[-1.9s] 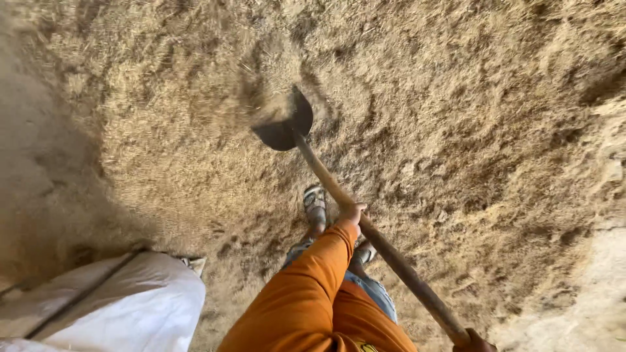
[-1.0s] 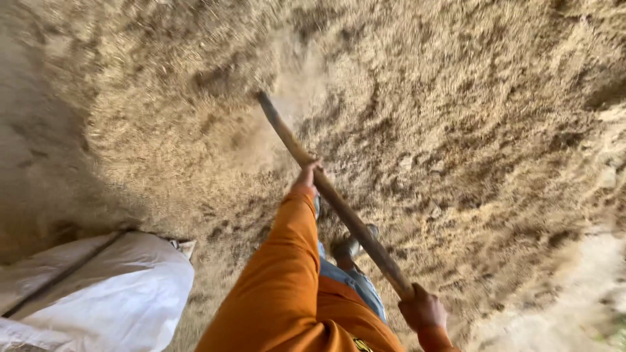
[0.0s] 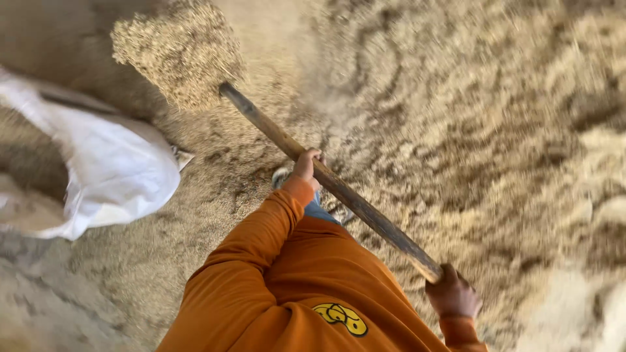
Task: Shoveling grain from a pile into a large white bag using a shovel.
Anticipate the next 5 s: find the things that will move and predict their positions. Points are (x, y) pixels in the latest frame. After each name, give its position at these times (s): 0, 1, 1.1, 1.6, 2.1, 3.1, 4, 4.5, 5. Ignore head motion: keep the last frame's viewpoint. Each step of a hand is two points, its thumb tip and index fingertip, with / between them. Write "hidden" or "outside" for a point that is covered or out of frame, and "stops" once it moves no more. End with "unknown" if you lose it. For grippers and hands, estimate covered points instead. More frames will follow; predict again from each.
wooden-handled metal shovel: (291, 147) (103, 218) (99, 214) (76, 197) (86, 190) (302, 225) (273, 159) (245, 167) (195, 172)
left hand: (317, 146)/(313, 152) (139, 203)/(144, 206) (138, 200)/(145, 203) (137, 194)/(134, 203) (142, 184)/(150, 191) (320, 234)/(320, 237) (288, 153)/(288, 160) (266, 166)/(269, 167) (217, 165)/(222, 166)
right hand: (435, 271)/(437, 267) (295, 238)/(302, 235) (292, 240)/(298, 237) (282, 257)/(282, 254) (298, 263)/(301, 246) outside (336, 282)/(344, 279) (339, 295)/(343, 289) (333, 285)/(340, 269)

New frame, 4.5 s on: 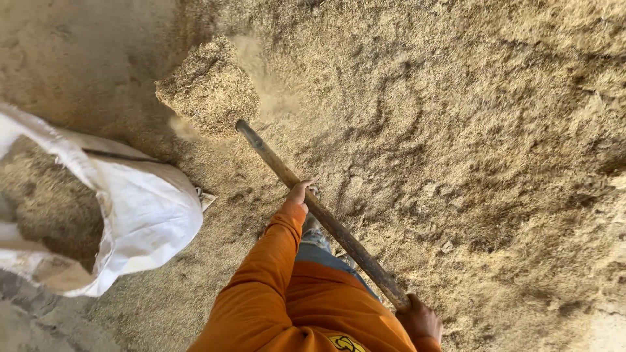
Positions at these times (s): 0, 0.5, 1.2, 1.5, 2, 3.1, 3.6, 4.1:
wooden-handled metal shovel: (291, 181) (249, 188) (158, 212) (147, 227) (149, 257) (359, 273) outside outside
left hand: (311, 179)/(313, 179) (268, 179)/(271, 180) (171, 194)/(177, 197) (139, 201)/(148, 203) (137, 225)/(146, 232) (366, 261)/(361, 260) outside outside
right hand: (403, 306)/(405, 299) (401, 293)/(404, 276) (346, 269)/(352, 269) (324, 264)/(330, 268) (311, 286)/(312, 284) outside unknown

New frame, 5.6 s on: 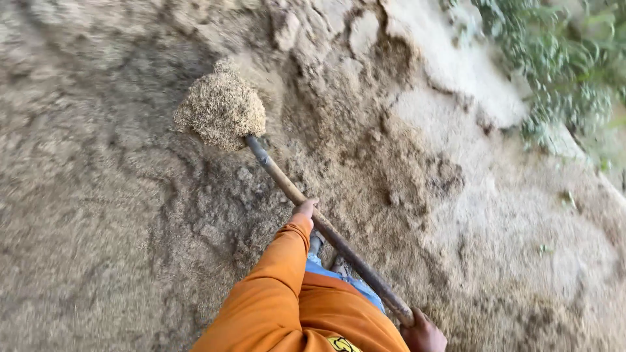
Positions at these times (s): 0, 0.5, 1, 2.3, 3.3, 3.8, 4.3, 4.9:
wooden-handled metal shovel: (298, 198) (268, 214) (188, 272) outside (202, 254) (330, 254) (307, 236) (299, 231)
left hand: (318, 195)/(315, 199) (288, 208)/(288, 213) (199, 264)/(205, 270) outside (231, 241)/(231, 243) (348, 257)/(342, 263) (327, 235)/(325, 240) (311, 225)/(310, 230)

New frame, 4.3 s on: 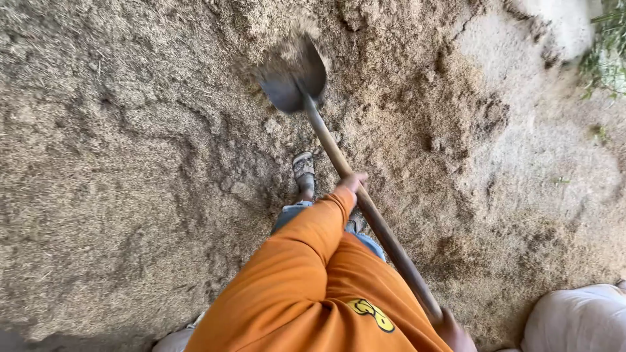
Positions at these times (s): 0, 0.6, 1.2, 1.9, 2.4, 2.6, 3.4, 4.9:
wooden-handled metal shovel: (346, 173) (338, 169) (294, 135) (215, 201) (184, 273) (158, 333) outside (389, 215)
left hand: (369, 170)/(367, 175) (354, 161)/(352, 166) (310, 131)/(306, 136) (225, 177)/(228, 182) (185, 246)/(190, 242) (161, 302)/(169, 293) outside (412, 219)/(406, 221)
right hand: (429, 308)/(437, 298) (418, 282)/(429, 278) (397, 231)/(399, 223) (386, 191)/(382, 185) (359, 190)/(348, 182) (339, 204)/(331, 199) outside outside/(429, 344)

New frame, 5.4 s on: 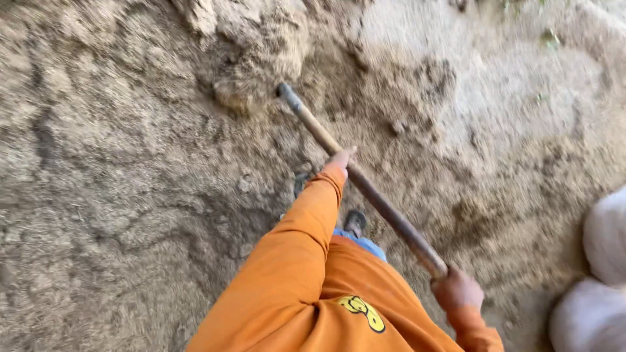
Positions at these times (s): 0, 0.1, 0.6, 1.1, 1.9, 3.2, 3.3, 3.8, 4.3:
wooden-handled metal shovel: (337, 154) (339, 158) (330, 141) (299, 126) (226, 275) outside outside outside (209, 344)
left hand: (360, 155)/(359, 162) (358, 157)/(355, 162) (350, 139)/(347, 143) (321, 124)/(320, 127) (238, 245)/(242, 247) outside outside outside (231, 307)/(234, 310)
right hand: (439, 279)/(447, 279) (431, 280)/(441, 272) (420, 254)/(427, 249) (402, 228)/(412, 218) (378, 214)/(368, 200) outside/(244, 340) (239, 348)/(253, 337) (334, 334)/(327, 327) (375, 347)/(379, 336)

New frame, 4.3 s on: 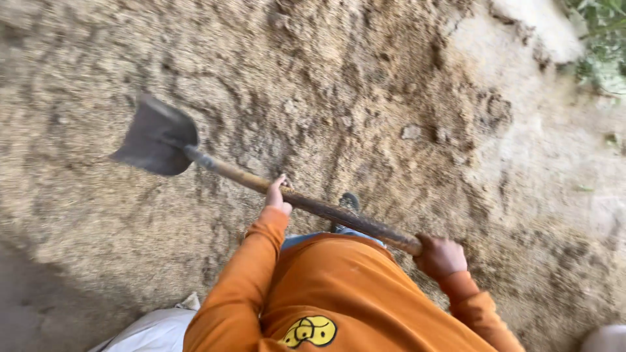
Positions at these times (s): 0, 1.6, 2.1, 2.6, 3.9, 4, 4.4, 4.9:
wooden-handled metal shovel: (262, 185) (369, 187) (412, 181) (381, 185) (332, 170) (327, 170) (302, 201) (247, 269)
left hand: (283, 176)/(283, 181) (388, 195)/(385, 198) (428, 189)/(426, 192) (397, 187)/(396, 189) (346, 159)/(349, 165) (340, 162)/(344, 167) (311, 188)/(315, 192) (252, 255)/(250, 254)
right hand: (413, 245)/(419, 241) (421, 319)/(425, 314) unknown

